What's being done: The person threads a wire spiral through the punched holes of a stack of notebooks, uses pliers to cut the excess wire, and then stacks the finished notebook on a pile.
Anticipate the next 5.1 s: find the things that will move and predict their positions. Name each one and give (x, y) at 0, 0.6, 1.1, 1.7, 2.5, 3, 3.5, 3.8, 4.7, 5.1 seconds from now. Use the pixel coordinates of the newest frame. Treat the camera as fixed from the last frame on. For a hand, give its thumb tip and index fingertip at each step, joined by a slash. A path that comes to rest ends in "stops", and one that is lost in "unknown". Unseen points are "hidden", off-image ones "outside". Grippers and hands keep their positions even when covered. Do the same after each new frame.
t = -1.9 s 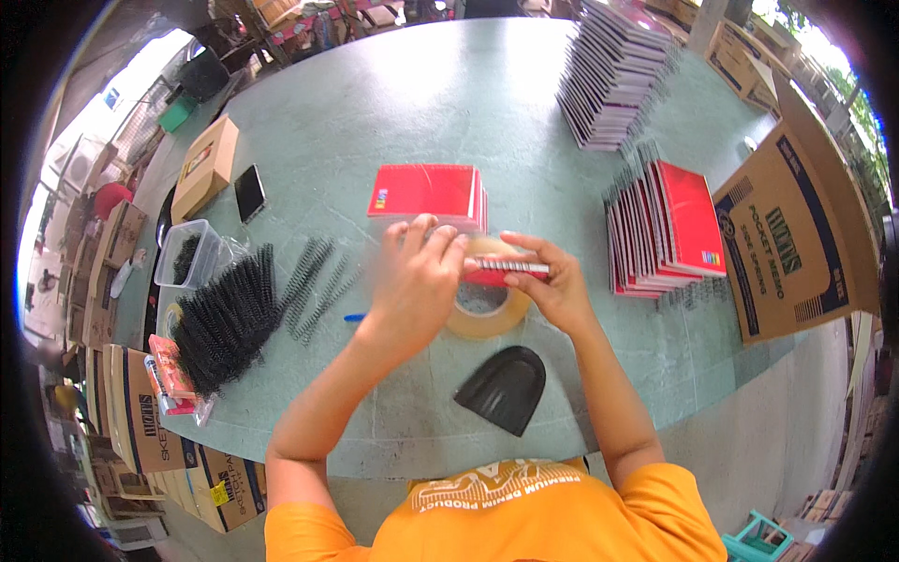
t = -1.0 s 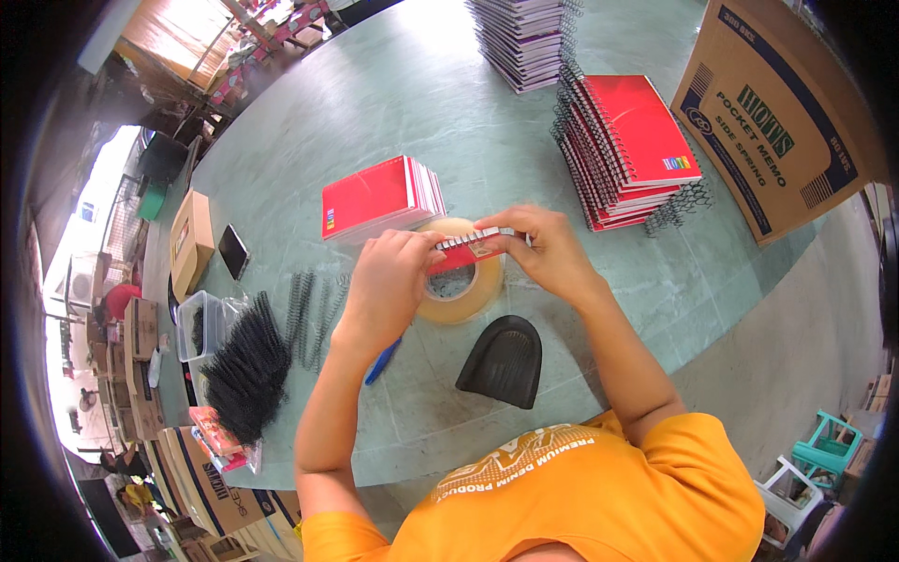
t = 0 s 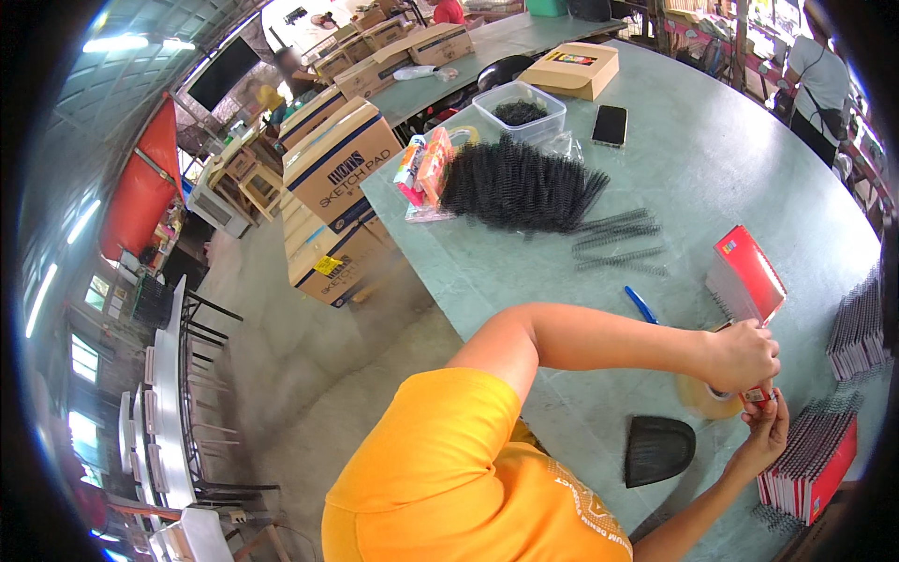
red spiral notebook: (754, 395) (743, 379) (747, 369) (740, 345) (749, 384) (762, 402) hidden (824, 477) hidden hidden
red pocket notebook: (751, 271) (751, 271) (751, 271) (751, 271) (751, 271) (751, 271) (751, 271) (751, 271) (748, 276) (784, 339)
left hand: (749, 390)/(754, 374) (747, 397)/(759, 377) (761, 381)/(771, 382) (755, 392)/(768, 385) (729, 349)/(744, 340) (746, 355)/(766, 320) unknown
right hand: (775, 402)/(773, 390) (767, 402)/(770, 391) (748, 390)/(747, 387) (746, 387)/(744, 385) (766, 408)/(769, 395) (797, 425)/(800, 408) unknown

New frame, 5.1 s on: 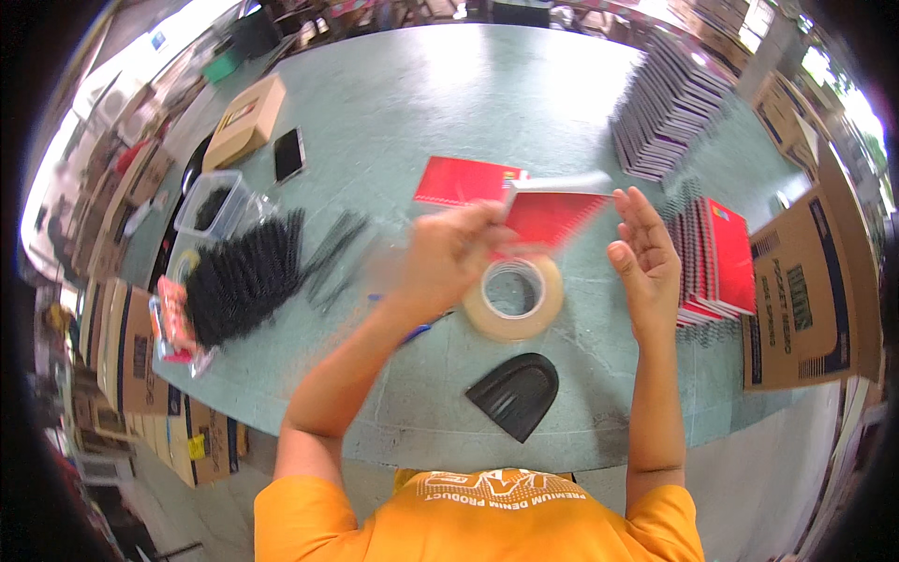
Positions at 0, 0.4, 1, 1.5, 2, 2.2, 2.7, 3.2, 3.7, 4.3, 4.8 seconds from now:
red pocket notebook: (551, 214) (514, 266) (505, 258) (510, 257) (514, 259) (519, 256) (514, 260) (526, 259) (531, 265) (520, 261) (513, 264)
black rubber pad: (514, 395) (514, 395) (514, 395) (514, 395) (514, 395) (514, 395) (514, 395) (521, 404) (471, 287) (471, 374) (471, 374)
black wire spiral: hidden hidden (345, 240) (423, 257) (426, 245) (433, 244) (427, 246) (425, 251) (416, 247) (439, 247) (438, 255)
left hand: (499, 240)/(506, 223) (372, 253)/(367, 251) (359, 255)/(358, 231) (459, 257)/(454, 248) (452, 261)/(448, 246) (452, 261)/(448, 249) (467, 259)/(453, 242) (509, 379)/(526, 346) (450, 260)/(460, 229) (474, 256)/(473, 238) (475, 250)/(457, 249)
right hand: (616, 241)/(624, 203) (533, 264)/(518, 250) (498, 248)/(501, 242) (509, 248)/(496, 239) (496, 254)/(489, 245) (482, 249)/(487, 236) (506, 251)/(510, 239) (542, 251)/(543, 241) (541, 257)/(541, 248) (513, 262)/(507, 249) (505, 263)/(503, 254)

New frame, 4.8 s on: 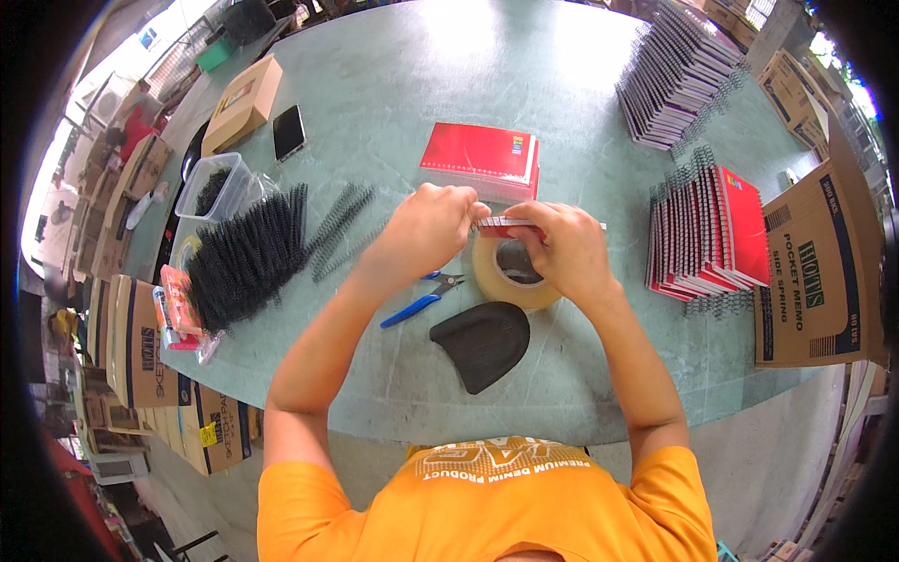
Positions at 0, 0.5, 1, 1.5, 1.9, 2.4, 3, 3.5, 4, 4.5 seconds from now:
red pocket notebook: (527, 229) (525, 221) (521, 219) (524, 218) (522, 218) (537, 223) (540, 225) (549, 232) (565, 233) (562, 227)
black rubber pad: (482, 344) (482, 344) (482, 344) (482, 344) (482, 344) (482, 344) (494, 243) (510, 210) (538, 241) (530, 225)
blue-handled cutting pliers: (424, 295) (424, 288) (423, 281) (472, 215) (473, 215) (404, 244) stops
black wire spiral: (449, 222) (437, 200) (437, 207) (472, 199) (480, 201) (443, 204) (452, 200) hidden hidden hidden
left hand: (487, 216)/(468, 215) (482, 244)/(480, 220) (394, 308)/(409, 275) (444, 236)/(429, 215) (439, 244)/(427, 219) (476, 322)/(457, 288) (472, 216)/(478, 184) (490, 188)/(495, 155) (516, 206)/(522, 176) (513, 198)/(522, 167)
right hand: (518, 229)/(516, 219) (511, 219)/(514, 204) (496, 218)/(506, 201) (494, 217)/(506, 205) (498, 213)/(509, 201) (550, 226)/(550, 209) (540, 233)/(540, 216) (541, 240)/(536, 218) (553, 237)/(543, 213) (555, 234)/(548, 210)

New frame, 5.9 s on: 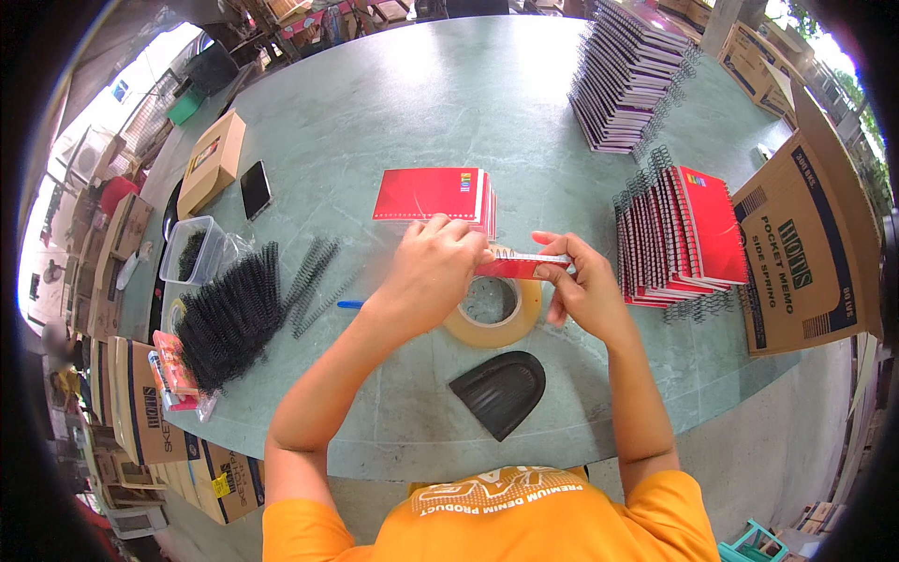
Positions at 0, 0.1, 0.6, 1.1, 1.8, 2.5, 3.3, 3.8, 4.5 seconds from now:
red pocket notebook: (508, 266) (516, 263) (495, 254) (496, 254) (499, 256) (497, 250) (505, 253) (506, 252) (458, 254)
black wire spiral: (471, 253) (482, 250) (478, 242) (488, 236) (478, 240) (486, 231) (498, 233) (498, 232) (458, 239)
left hand: (485, 267)/(481, 239) (493, 266)/(489, 239) (470, 260)/(462, 233) (479, 249)/(470, 223) (489, 243)/(474, 227) (484, 243)/(473, 223) (497, 244)/(485, 222) (514, 249)/(505, 222) (541, 251)/(541, 235)
right hand: (537, 267)/(537, 263) (528, 263)/(524, 262) (510, 249)/(507, 240) (509, 249)/(509, 234) (509, 243)/(506, 231) (513, 246)/(506, 233) (532, 249)/(523, 232) (537, 251)/(531, 246) (534, 256)/(531, 255)

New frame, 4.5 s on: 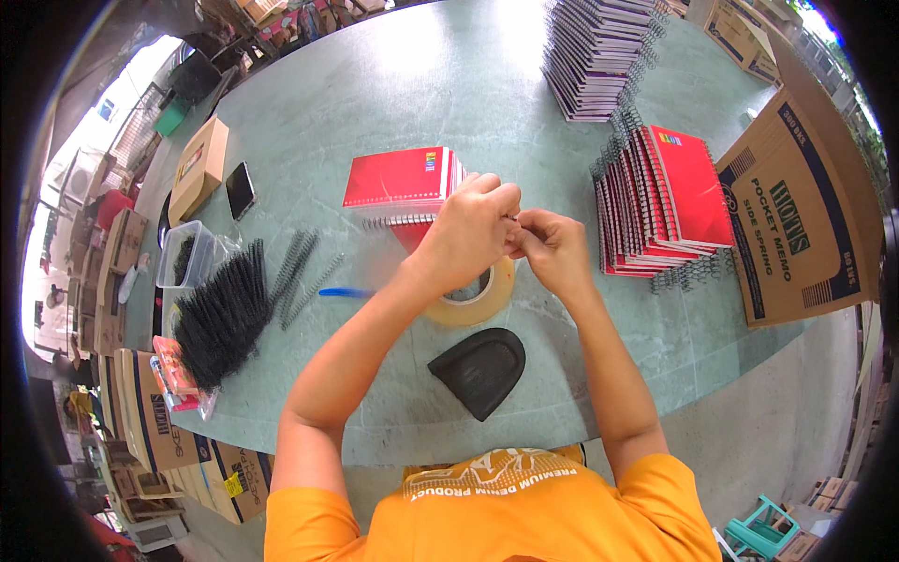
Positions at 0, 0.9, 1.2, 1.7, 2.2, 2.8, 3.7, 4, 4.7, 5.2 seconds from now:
red pocket notebook: (428, 233) (696, 184) (689, 175) (692, 182) stops
red pocket notebook: (395, 177) (395, 177) (395, 177) (416, 177) (459, 230) (456, 237) (445, 238) (438, 241) (452, 230) (449, 229)
black wire spiral: (428, 219) (672, 165) (653, 167) (663, 172) stops
black wire spiral: hidden hidden hidden hidden hidden hidden hidden hidden (276, 272) (380, 235)
short black spiral piece: hidden hidden hidden hidden hidden hidden (395, 295) (382, 316) hidden hidden
left hand: (512, 224)/(511, 208) (469, 233)/(461, 204) (425, 218)/(424, 198) (382, 209)/(393, 189) (449, 250)/(440, 229) (399, 245)/(394, 233) (392, 286)/(392, 269) (356, 301)/(346, 286) (265, 262)/(263, 248) (394, 232)/(392, 224)
right hand: (508, 230)/(506, 230) (673, 229)/(678, 196) (661, 232)/(665, 201) (534, 242)/(540, 199) (466, 238)/(469, 229) (455, 234)/(451, 226) (437, 234)/(429, 223) (428, 237)/(433, 234) (426, 227)/(429, 216) (433, 225)/(423, 215)

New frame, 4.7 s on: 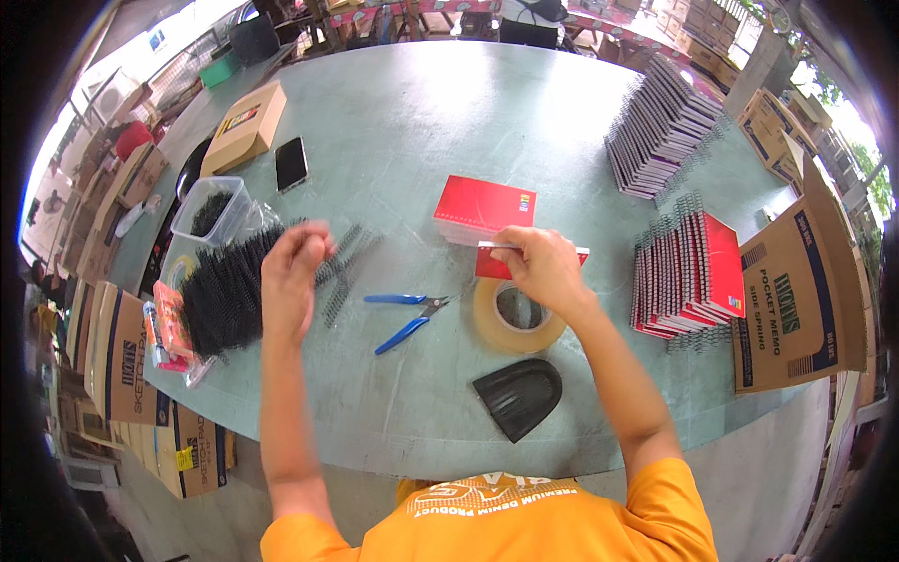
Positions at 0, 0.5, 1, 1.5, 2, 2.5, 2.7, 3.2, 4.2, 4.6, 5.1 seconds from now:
red pocket notebook: (517, 263) (515, 261) (526, 266) (535, 270) (533, 263) (514, 266) (521, 264) (527, 265) (518, 253) (536, 277) (520, 269)
black rubber pad: (520, 398) (520, 398) (520, 398) (520, 398) (469, 257) (467, 244) (457, 225) (482, 249) (509, 400) stops
black wire spiral: (334, 257) (451, 250) (454, 261) (467, 250) (412, 214) (482, 241) (489, 245) (507, 252) (493, 239) (530, 258) (507, 253)
left hand: (327, 243)/(325, 228) (467, 251)/(464, 243) (466, 266)/(457, 247) (479, 285)/(461, 272) (472, 287)/(477, 243) (456, 233)/(465, 202) (457, 228)/(463, 191) (482, 242)/(491, 211) (545, 308)/(553, 281) (532, 273)/(532, 247) (571, 286)/(578, 268)
right hand: (493, 255)/(496, 245) (502, 254)/(492, 243) (481, 261)/(482, 244) (482, 262)/(488, 247) (538, 267)/(538, 252) (520, 267)/(519, 253) (522, 266)/(521, 251) (528, 272)/(528, 255) (536, 269)/(527, 249) (553, 280)/(549, 263) (556, 288)/(557, 276)

